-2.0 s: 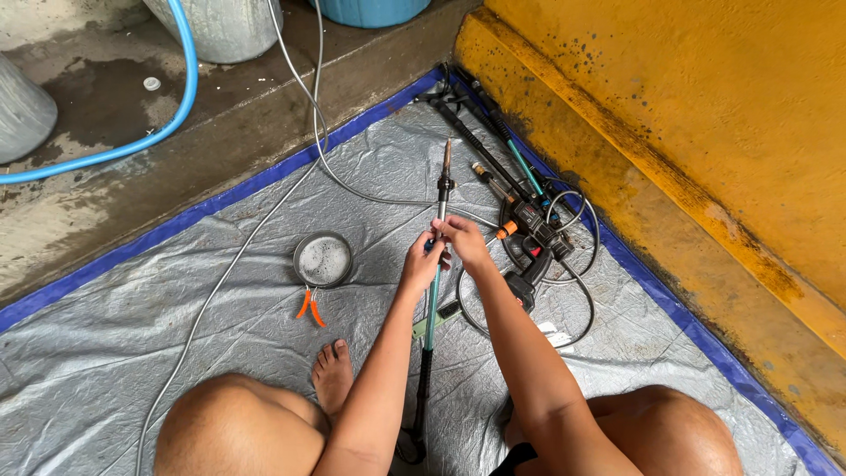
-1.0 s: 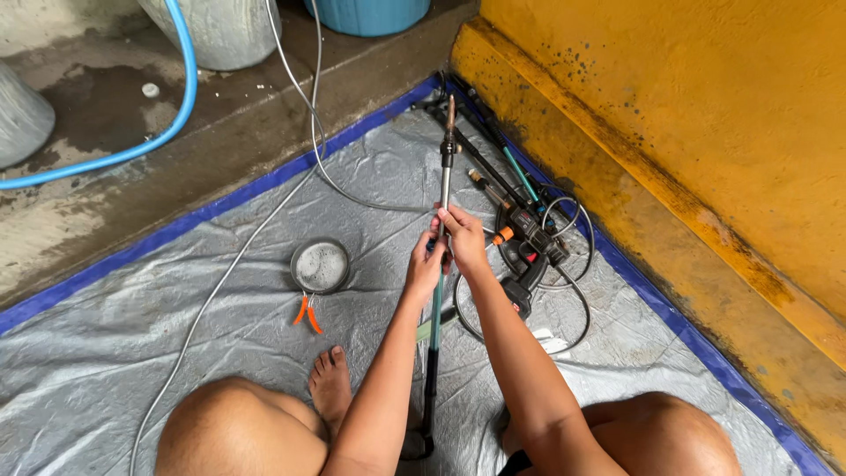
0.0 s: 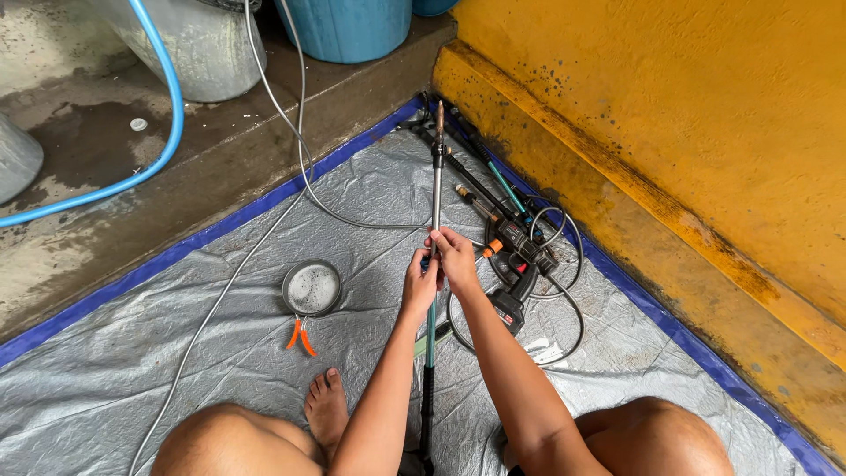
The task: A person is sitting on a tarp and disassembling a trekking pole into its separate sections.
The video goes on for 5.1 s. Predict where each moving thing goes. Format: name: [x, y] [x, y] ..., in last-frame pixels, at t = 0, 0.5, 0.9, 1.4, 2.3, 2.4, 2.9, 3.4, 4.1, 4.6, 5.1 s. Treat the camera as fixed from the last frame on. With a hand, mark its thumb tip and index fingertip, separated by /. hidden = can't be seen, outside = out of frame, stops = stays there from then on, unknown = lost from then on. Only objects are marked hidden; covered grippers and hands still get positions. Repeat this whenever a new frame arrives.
teal pole section with black grip: [430, 365] [429, 371] [428, 364] [429, 369] [425, 375] [425, 374] [425, 378] [436, 379] [437, 404] [436, 377] [435, 381]
silver pole section with black clamp: [436, 198] [444, 196] [442, 191] [446, 195] [444, 190] [442, 189] [443, 173] [445, 170] [458, 161] [454, 153] [460, 153]
thin silver pole section with pointed tip: [440, 120] [452, 109] [451, 99] [455, 111] [454, 91] [450, 88] [454, 51] [451, 47] hidden hidden hidden
left hand: [439, 256]/[444, 259] [448, 258]/[451, 265] [445, 251]/[449, 254] [446, 255]/[446, 260] [441, 268]/[445, 271] [439, 266]/[442, 269] [442, 271]/[444, 272] [445, 269]/[449, 272] [449, 274]/[468, 274] [454, 261]/[459, 269] [458, 266]/[461, 264]
right hand: [431, 234]/[424, 231] [440, 218]/[433, 215] [440, 223]/[434, 225] [436, 237]/[429, 238] [430, 243]/[429, 248] [428, 240]/[427, 247] [422, 239]/[421, 249] [430, 234]/[431, 234] [447, 199]/[441, 199] [447, 206]/[436, 226] [459, 200]/[442, 227]

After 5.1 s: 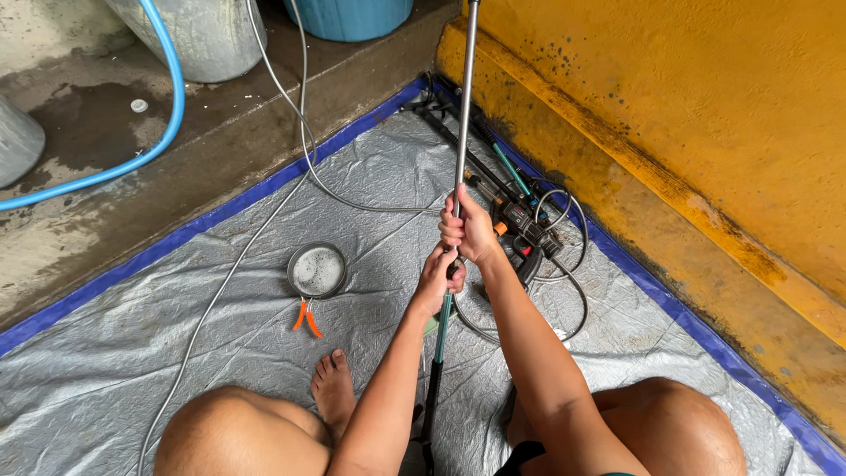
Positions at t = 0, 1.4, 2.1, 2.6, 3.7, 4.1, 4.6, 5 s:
teal pole section with black grip: [438, 361] [435, 357] [434, 348] [433, 350] [419, 322] [425, 295] [409, 245] [403, 208]
silver pole section with black clamp: [463, 132] [467, 115] [452, 105] [468, 109] [442, 176] [436, 159] [436, 172] [438, 197]
thin silver pole section with pointed tip: hidden hidden hidden hidden [436, 43] [420, 11] [424, 40] [424, 73]
left hand: [461, 248]/[464, 246] [465, 245]/[468, 268] [451, 239]/[462, 245] [466, 242]/[473, 238] [431, 220]/[422, 216] [449, 301]/[444, 303] [425, 281]/[424, 279] [418, 256]/[411, 238]
right hand: [461, 180]/[444, 209] [462, 179]/[445, 205] [443, 177]/[433, 200] [465, 167]/[446, 198] [423, 231]/[425, 232] [424, 218]/[426, 224] [424, 224]/[425, 223] [428, 242]/[429, 241]

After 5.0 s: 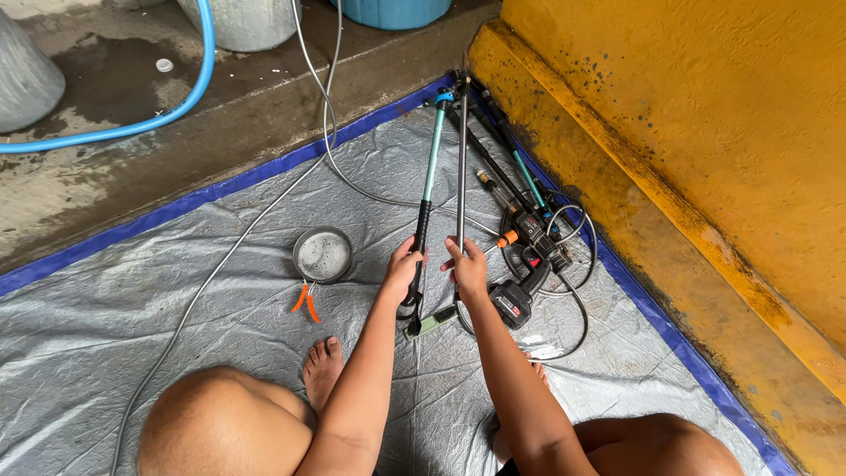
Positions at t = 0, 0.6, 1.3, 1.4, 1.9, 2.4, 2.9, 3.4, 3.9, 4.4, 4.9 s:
teal pole section with black grip: [426, 202] [409, 220] stops
silver pole section with black clamp: [461, 196] [449, 221] [444, 271] [445, 275] [432, 270] [433, 295] [439, 267] [442, 268] [437, 320] [434, 330] [433, 332]
thin silver pole section with pointed tip: [465, 69] [452, 104] [482, 146] [477, 152] [460, 193] [466, 207] [466, 208] [468, 207] [471, 207] [457, 200] [455, 199]
left hand: [433, 252]/[428, 234] [440, 229]/[427, 215] [466, 288]/[456, 264] [466, 300]/[458, 280] [446, 225]/[450, 224] [467, 246]/[465, 231] [463, 245]/[458, 237] [464, 244]/[458, 239] [465, 253]/[461, 246] [458, 247]/[453, 235] [456, 243]/[454, 235]
right hand: [445, 240]/[445, 239] [450, 255]/[443, 254] [447, 222]/[457, 219] [438, 233]/[447, 228] [433, 275]/[430, 271] [454, 230]/[458, 223] [451, 227]/[458, 229] [451, 218]/[459, 224] [458, 197]/[464, 205] [451, 215]/[457, 213] [438, 232]/[441, 236]

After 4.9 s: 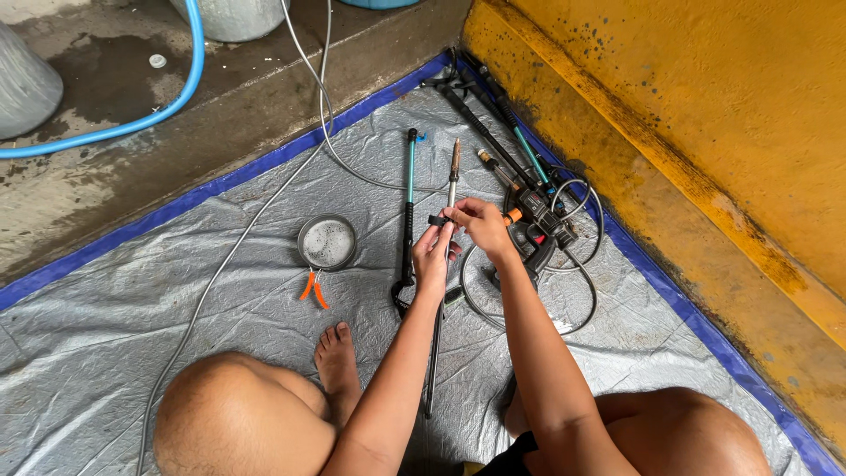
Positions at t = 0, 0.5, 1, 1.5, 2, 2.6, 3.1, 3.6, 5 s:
silver pole section with black clamp: [438, 312] [439, 310] [450, 254] [436, 315] [439, 313] [440, 305] [446, 236] [455, 248] [440, 316]
thin silver pole section with pointed tip: [453, 178] [457, 177] [473, 173] [463, 159] [467, 156] [467, 153] [465, 151] [482, 151] [466, 120]
left hand: [456, 222]/[454, 215] [458, 221]/[457, 214] [466, 232]/[473, 238] [465, 225]/[461, 225] [463, 228]/[457, 207] [460, 224]/[456, 212] [456, 222]/[454, 213] [467, 234]/[468, 229] [454, 223]/[453, 219]
right hand: [437, 213]/[441, 217] [441, 212]/[446, 211] [459, 187]/[458, 192] [443, 209]/[447, 214] [446, 200]/[449, 205] [446, 196]/[450, 199] [445, 196]/[447, 198] [469, 176]/[467, 178] [443, 198]/[447, 199]

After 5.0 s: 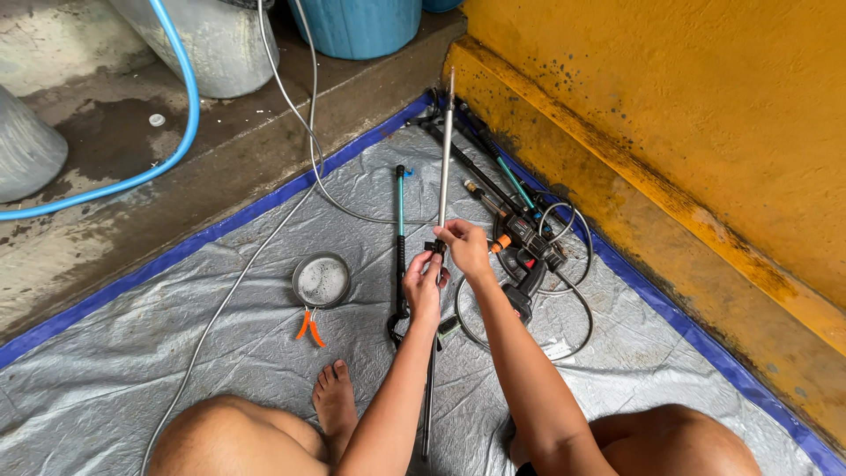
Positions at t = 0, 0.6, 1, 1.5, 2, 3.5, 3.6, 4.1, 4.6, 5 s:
silver pole section with black clamp: [432, 346] [429, 344] [444, 279] [427, 343] [441, 271] [428, 299] [424, 289] [419, 285] [405, 254] [389, 316]
thin silver pole section with pointed tip: [446, 156] [452, 139] [480, 125] [458, 122] [479, 122] [488, 146] [455, 180] [422, 204] [429, 240] [430, 248]
left hand: [440, 254]/[440, 250] [442, 250]/[443, 242] [455, 266]/[454, 258] [442, 252]/[442, 244] [452, 259]/[453, 251] [437, 266]/[434, 259] [435, 258]/[433, 247] [435, 253]/[417, 222] [418, 250]/[398, 222] [402, 239]/[387, 219]
right hand: [428, 230]/[433, 231] [426, 231]/[433, 232] [449, 198]/[456, 203] [429, 225]/[434, 234] [442, 208]/[449, 213] [462, 215]/[456, 221] [450, 239]/[441, 247] [431, 270]/[425, 269] [439, 293]/[438, 285] [435, 304]/[433, 302]

